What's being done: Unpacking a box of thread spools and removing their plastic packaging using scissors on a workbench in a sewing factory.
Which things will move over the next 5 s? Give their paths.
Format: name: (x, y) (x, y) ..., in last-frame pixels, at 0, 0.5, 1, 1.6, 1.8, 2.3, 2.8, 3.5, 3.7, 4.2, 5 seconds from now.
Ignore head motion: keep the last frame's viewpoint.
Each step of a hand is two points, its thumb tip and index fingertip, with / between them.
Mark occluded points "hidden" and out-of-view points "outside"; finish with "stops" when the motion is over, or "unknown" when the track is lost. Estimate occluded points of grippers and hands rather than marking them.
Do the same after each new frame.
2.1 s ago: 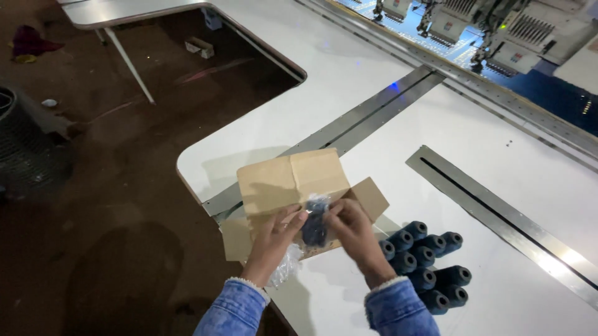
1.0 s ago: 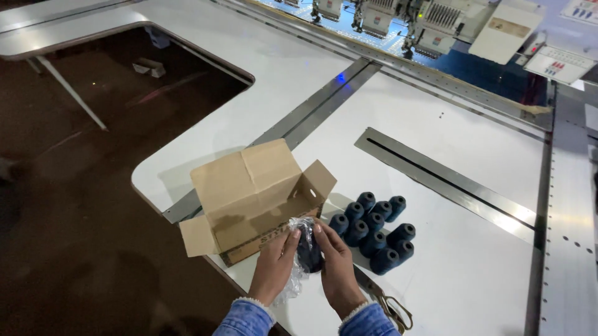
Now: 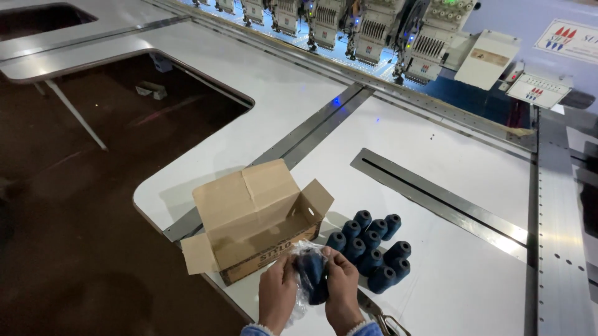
dark blue thread spool: (312, 276) (308, 279) (310, 271) (400, 304) (400, 299) (405, 282) stops
clear plastic wrapping: (304, 258) (294, 301) (290, 282) (310, 285) (314, 288) (316, 289) outside hidden hidden outside outside
left hand: (291, 257)/(299, 262) (304, 288)/(310, 297) (290, 262)/(286, 283) (296, 269)/(294, 281) (297, 264)/(312, 273) (289, 253)/(304, 260) outside unknown
right hand: (326, 247)/(317, 251) (320, 245)/(327, 238) (299, 281)/(311, 254) (390, 312)/(405, 288) (391, 307)/(403, 286) (348, 334)/(373, 275) outside unknown

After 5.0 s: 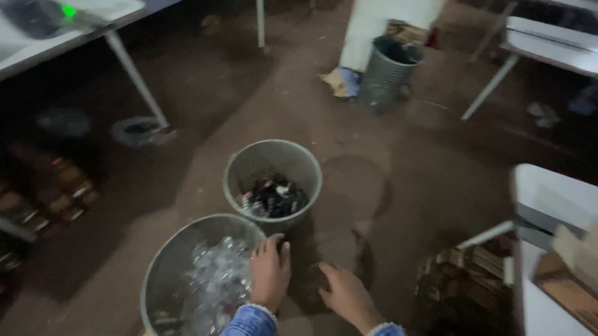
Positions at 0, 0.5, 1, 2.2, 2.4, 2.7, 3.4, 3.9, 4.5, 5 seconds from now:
left hand: (286, 245)/(283, 237) (502, 265)/(499, 263) outside outside outside outside outside outside outside outside
right hand: (317, 289)/(315, 267) (510, 317)/(509, 307) outside outside outside outside outside outside outside outside

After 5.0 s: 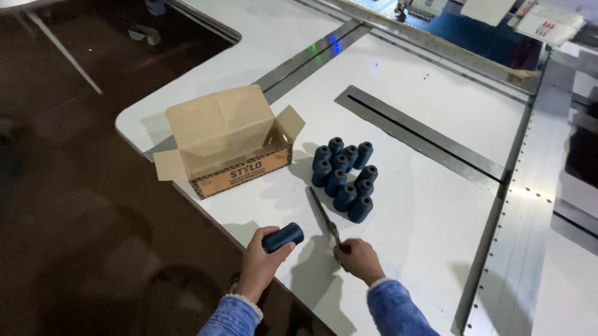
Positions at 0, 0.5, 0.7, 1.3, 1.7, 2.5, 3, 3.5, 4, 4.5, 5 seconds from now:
dark blue thread spool: (282, 238) (260, 216) (259, 203) (258, 194) (258, 195) (258, 197) (258, 196) (253, 179) (241, 156) (230, 141) (241, 140)
large brass-handled scissors: (334, 231) (314, 239) (312, 232) (300, 222) (299, 223) (314, 224) (321, 232) (324, 231) (280, 195) stops
left hand: (293, 243)/(280, 232) (269, 217)/(254, 208) (265, 207)/(252, 197) (265, 198)/(251, 189) (268, 200)/(250, 187) (264, 202)/(248, 187) (265, 204)/(253, 187) (248, 199)/(250, 170) (225, 174)/(231, 142) (219, 148)/(224, 124) (233, 133)/(238, 130)
right hand: (336, 249)/(344, 261) (311, 250)/(320, 277) (307, 242)/(318, 264) (297, 234)/(305, 253) (296, 234)/(304, 253) (304, 240)/(329, 253) (316, 250)/(337, 252) (331, 253)/(334, 245) (264, 155)/(258, 154) (250, 153)/(253, 130) (243, 151)/(250, 128)

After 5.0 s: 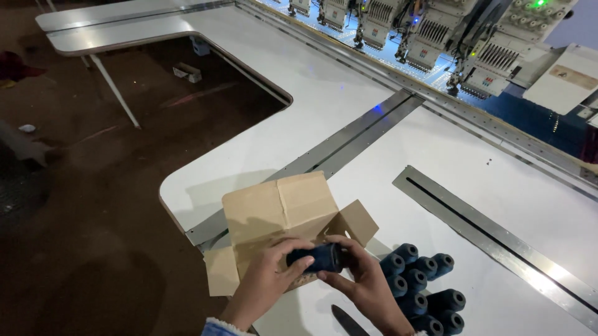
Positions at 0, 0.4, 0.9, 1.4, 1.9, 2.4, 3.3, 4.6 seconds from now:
dark blue thread spool: (315, 259) (311, 256) (336, 234) (311, 243) (302, 242) (266, 276) (256, 268) hidden
dark blue thread spool: (396, 287) (396, 287) (396, 287) (396, 287) (396, 287) (396, 287) (389, 289) (326, 253)
left hand: (313, 258)/(314, 246) (292, 240)/(298, 244) (266, 246)/(270, 245) (307, 261)/(287, 222) (239, 255)/(236, 258) (246, 267)/(239, 268) (257, 254)/(252, 253) (295, 248)/(301, 245)
right hand: (319, 275)/(325, 242) (316, 270)/(324, 240) (344, 243)/(348, 230) (326, 248)/(321, 235) (311, 238)/(314, 221) (258, 262)/(276, 247) (394, 280)/(396, 266) (336, 269)/(343, 243)

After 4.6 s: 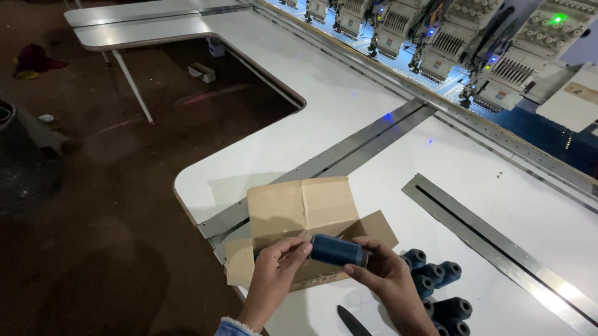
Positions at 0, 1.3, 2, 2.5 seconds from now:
dark blue thread spool: (337, 252) outside outside outside
large brass-handled scissors: (353, 322) outside outside outside
left hand: (308, 245)/(313, 243) (316, 282)/(327, 284) outside outside
right hand: (346, 268)/(353, 244) outside outside outside

